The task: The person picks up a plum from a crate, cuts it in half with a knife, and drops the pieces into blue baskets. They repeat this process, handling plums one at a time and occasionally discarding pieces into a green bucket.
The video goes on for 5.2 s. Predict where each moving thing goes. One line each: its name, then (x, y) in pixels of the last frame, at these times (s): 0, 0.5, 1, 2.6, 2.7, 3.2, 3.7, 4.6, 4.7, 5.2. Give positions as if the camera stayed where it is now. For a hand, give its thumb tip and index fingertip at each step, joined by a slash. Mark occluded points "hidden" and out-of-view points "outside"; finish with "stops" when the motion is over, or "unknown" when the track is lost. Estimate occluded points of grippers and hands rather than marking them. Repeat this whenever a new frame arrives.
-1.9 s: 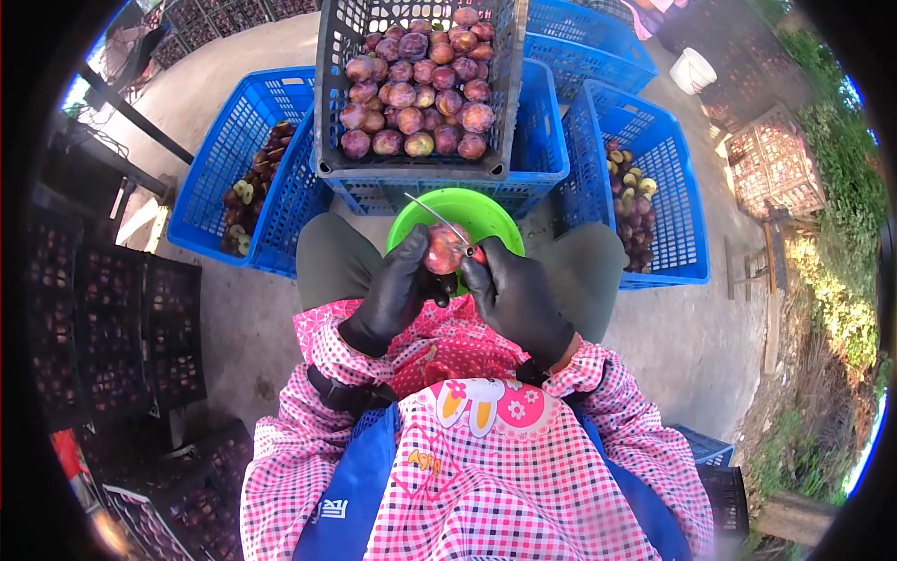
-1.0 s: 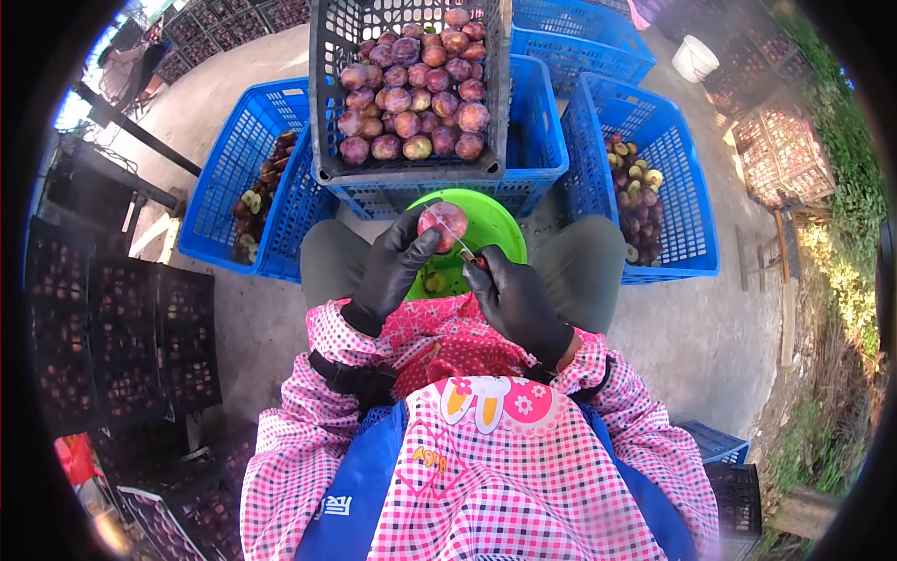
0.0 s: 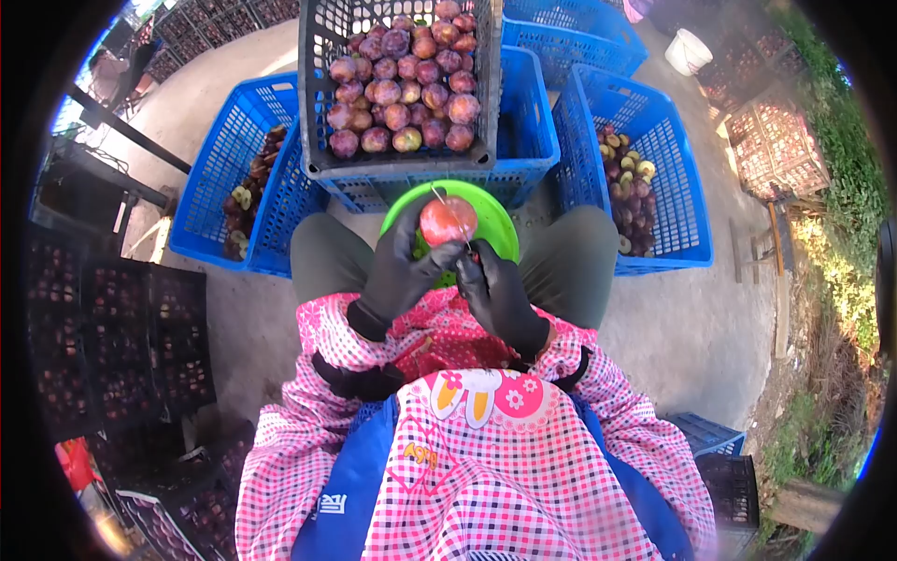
curved knife with red handle: (461, 233) (454, 241) (449, 236) (453, 220) (447, 222) (647, 155) (552, 162) (455, 234) (455, 234) (464, 234)
red plum: (448, 222) (439, 223) (436, 226) (445, 273) (446, 281) hidden hidden hidden hidden hidden
reddish-purple plum: (343, 142) (343, 142) (343, 142) (343, 142) (343, 142) (359, 140) (379, 139) (440, 237) (439, 237) (435, 223)
left hand: (448, 239)/(445, 206) (427, 222)/(449, 203) (440, 232)/(433, 198) (450, 252)/(460, 229) (435, 224)/(472, 238) (354, 140)/(341, 129) (368, 131)/(388, 127) (411, 222)/(457, 231) (416, 224)/(463, 234) (419, 229)/(433, 199)
right hand: (458, 266)/(458, 248) (450, 270)/(455, 259) (447, 266)/(448, 265) (446, 248)/(462, 216) (446, 262)/(450, 229) (626, 163)/(633, 162) (552, 197)/(554, 177) (456, 263)/(475, 253) (455, 261)/(474, 252) (472, 266)/(472, 263)

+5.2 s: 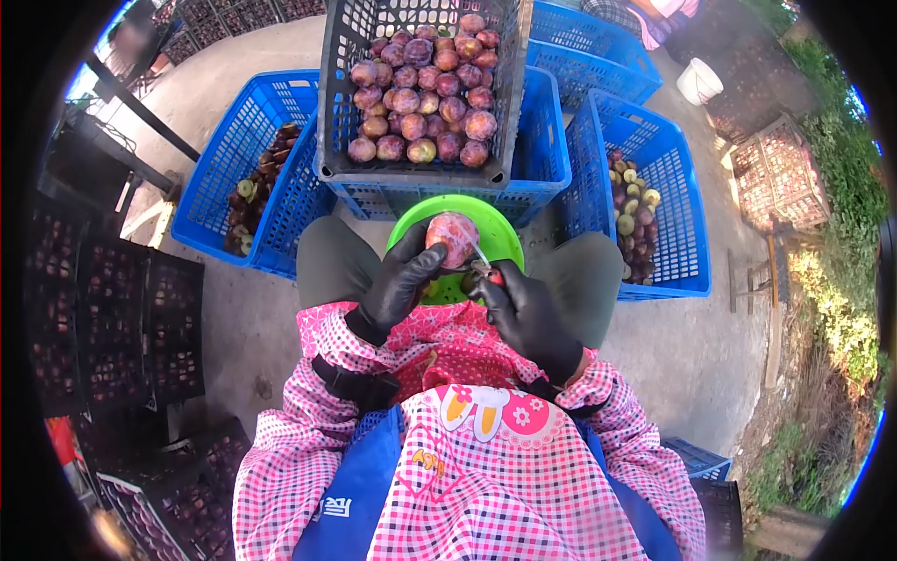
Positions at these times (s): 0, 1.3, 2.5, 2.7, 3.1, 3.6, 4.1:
curved knife with red handle: (479, 254) (477, 264) (480, 266) (476, 268) (477, 244) (501, 219) (446, 313)
reddish-purple plum: (451, 240) (466, 242) (471, 243) (466, 242) (460, 233) (482, 257) (473, 313)
left hand: (436, 245)/(449, 215) (451, 233)/(472, 223) (467, 250)/(465, 216) (462, 253)/(474, 217) (472, 251)/(456, 212) (442, 235)/(464, 225) (493, 299)/(509, 299)
right hand: (485, 286)/(484, 282) (467, 286)/(480, 262) (468, 289)/(480, 272) (466, 292)/(476, 274) (472, 281)/(474, 286) (462, 267)/(492, 233) (462, 323)/(473, 296)

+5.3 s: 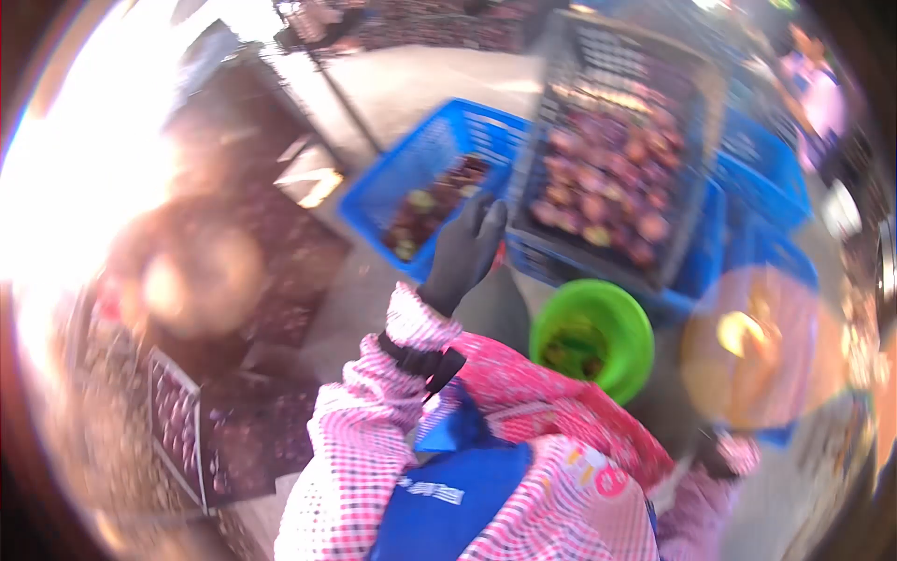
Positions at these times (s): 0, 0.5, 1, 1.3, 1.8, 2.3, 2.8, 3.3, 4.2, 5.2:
curved knife with red handle: hidden hidden (697, 301) (639, 329) (623, 357) (623, 385) (653, 337) (617, 349) stops
pinkish plum: (544, 213) (566, 234) (600, 269) (605, 331) (604, 359) (600, 353) (615, 336) (614, 333) (629, 341) (610, 340)
left hand: (513, 217)/(505, 212) (567, 209)/(558, 203) (593, 265)/(605, 262) (584, 300)/(610, 307) (598, 310)/(620, 343) (606, 306)/(621, 338) (602, 319)/(620, 330) (600, 320)/(617, 318) (623, 348)/(628, 320) (606, 355)/(608, 318)
right hand: (746, 339)/(749, 329) (768, 351)/(763, 348) (695, 325)/(681, 313) (632, 355)/(631, 356) (614, 381)/(622, 381) (635, 387)/(608, 391) (633, 359)/(642, 347) (611, 373)/(613, 376) (613, 372)/(615, 367) (612, 380)/(611, 377)

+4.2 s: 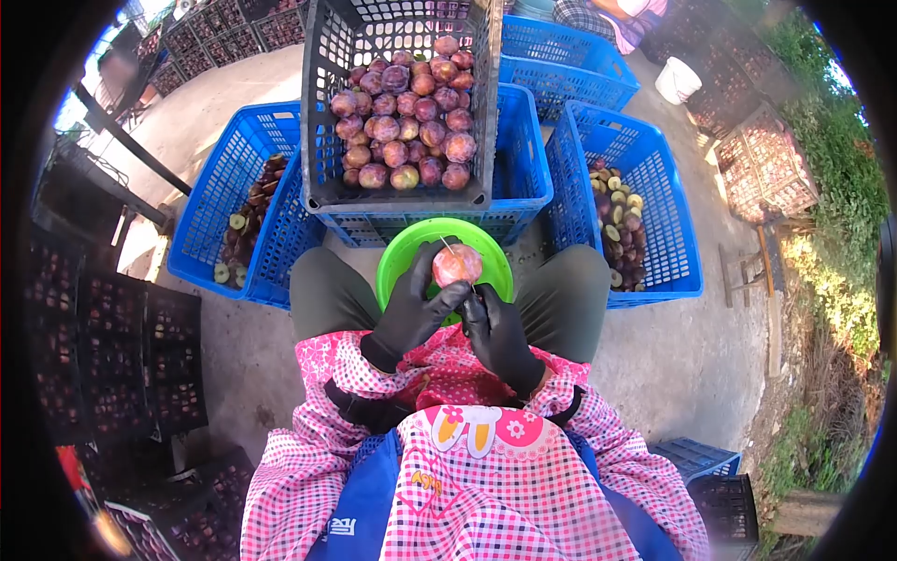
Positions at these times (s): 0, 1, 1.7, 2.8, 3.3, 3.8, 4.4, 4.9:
curved knife with red handle: (467, 278) (462, 279) (452, 286) (439, 269) (580, 177) (488, 196) (450, 259) (451, 258)
pinkish plum: (457, 266) (443, 274) (459, 303) (431, 258) hidden hidden hidden hidden
purple plum: (373, 175) (373, 175) (373, 175) (373, 175) (380, 175) (391, 175) (432, 271) (436, 270)
left hand: (458, 276)/(455, 247) (450, 290)/(436, 253) (454, 300)/(470, 308) (398, 247)/(427, 245) (378, 177)/(362, 161) (375, 156)/(396, 155) (403, 258)/(439, 255) (419, 263)/(438, 247)
right hand: (464, 304)/(466, 298) (465, 313)/(466, 310) (438, 316)/(467, 286) (453, 281)/(464, 247) (567, 191)/(585, 177) (486, 225)/(481, 212) (461, 289)/(463, 290) (453, 291)/(462, 291)

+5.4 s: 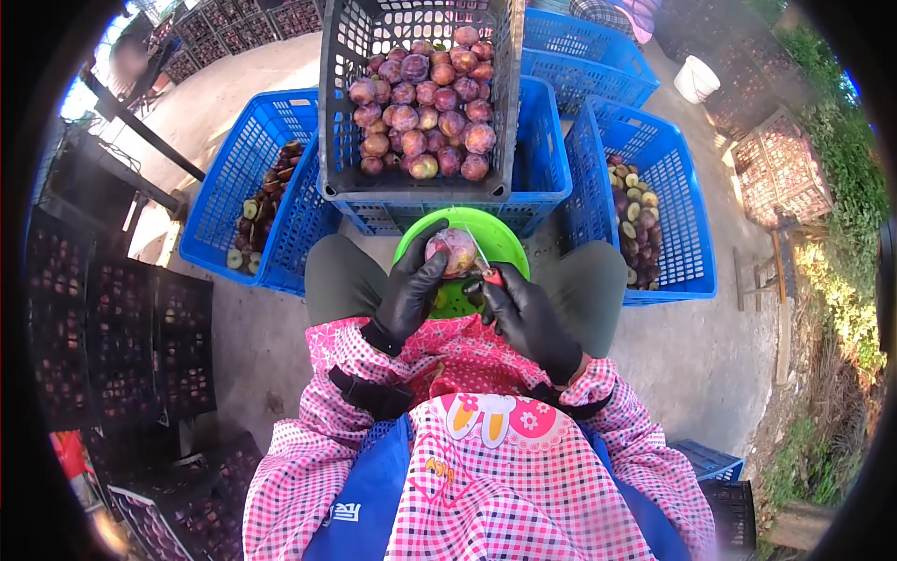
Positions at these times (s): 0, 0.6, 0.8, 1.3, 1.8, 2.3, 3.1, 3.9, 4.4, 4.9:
curved knife with red handle: (482, 258) (465, 267) (462, 269) (470, 273) (477, 274) (474, 267) (439, 318) (470, 255) (652, 175) (529, 205)
purple plum: (450, 252) (454, 253) (454, 254) (463, 261) (465, 257) (451, 254) (465, 325) (454, 317) hidden hidden
yellow-red plum: (422, 167) (422, 167) (422, 167) (422, 167) (422, 167) (422, 167) (422, 167) (422, 167) (422, 167) (449, 161)
left hand: (436, 250)/(448, 226) (448, 258)/(451, 229) (435, 247)/(460, 232) (440, 246)/(471, 233) (465, 260)/(457, 223) (454, 265)/(437, 228) (457, 278)/(486, 286) (449, 259)/(483, 279) (403, 153)/(401, 141) (442, 145)/(459, 144)
right hand: (485, 288)/(481, 283) (466, 295)/(475, 296) (465, 297)/(470, 294) (470, 297)/(471, 291) (473, 300)/(477, 294) (470, 301)/(471, 314) (453, 332)/(463, 285) (462, 288)/(463, 261) (638, 185)/(641, 183) (533, 235)/(524, 226)

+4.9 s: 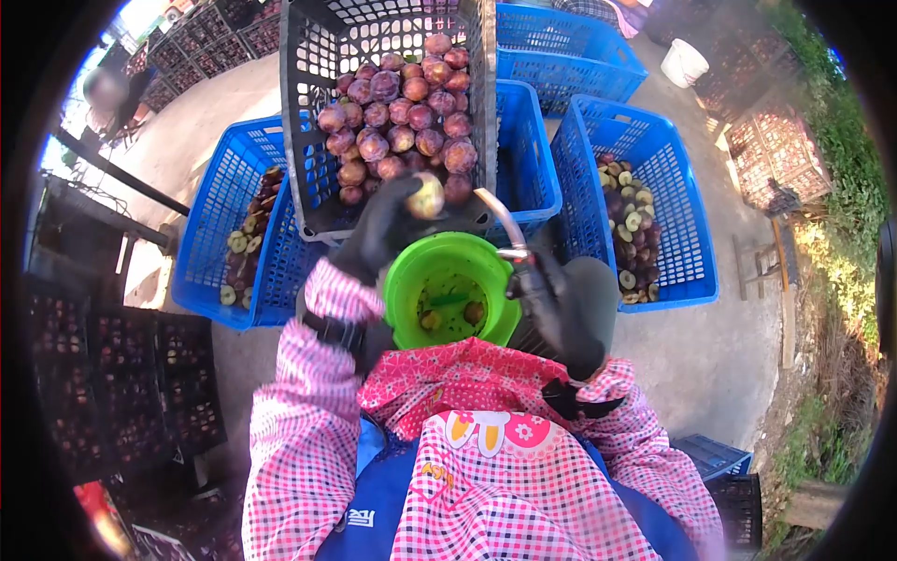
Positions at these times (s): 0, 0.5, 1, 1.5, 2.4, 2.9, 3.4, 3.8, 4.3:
curved knife with red handle: (513, 238) (467, 300) (465, 303) (492, 295) (456, 315) (461, 315) (464, 316) (465, 314) (490, 288)
yellow-red plum: (425, 196) (442, 311) (445, 313) (429, 291) (439, 298) (452, 306) (451, 307) (450, 304) (477, 319)
left hand: (415, 182)/(434, 176) (414, 299)/(449, 292) (431, 310)/(449, 292) (405, 292)/(424, 264) (427, 300)/(434, 274) (439, 302)/(461, 284) (454, 323)/(449, 282) (451, 326)/(443, 279) (456, 314)/(471, 300)
right hand: (519, 272)/(510, 259) (471, 327)/(484, 326) (468, 333)/(483, 332) (505, 323)/(482, 340) (457, 340)/(471, 335) (458, 336)/(468, 323) (462, 347)/(470, 331) (460, 341)/(468, 328) (465, 334)/(484, 296)

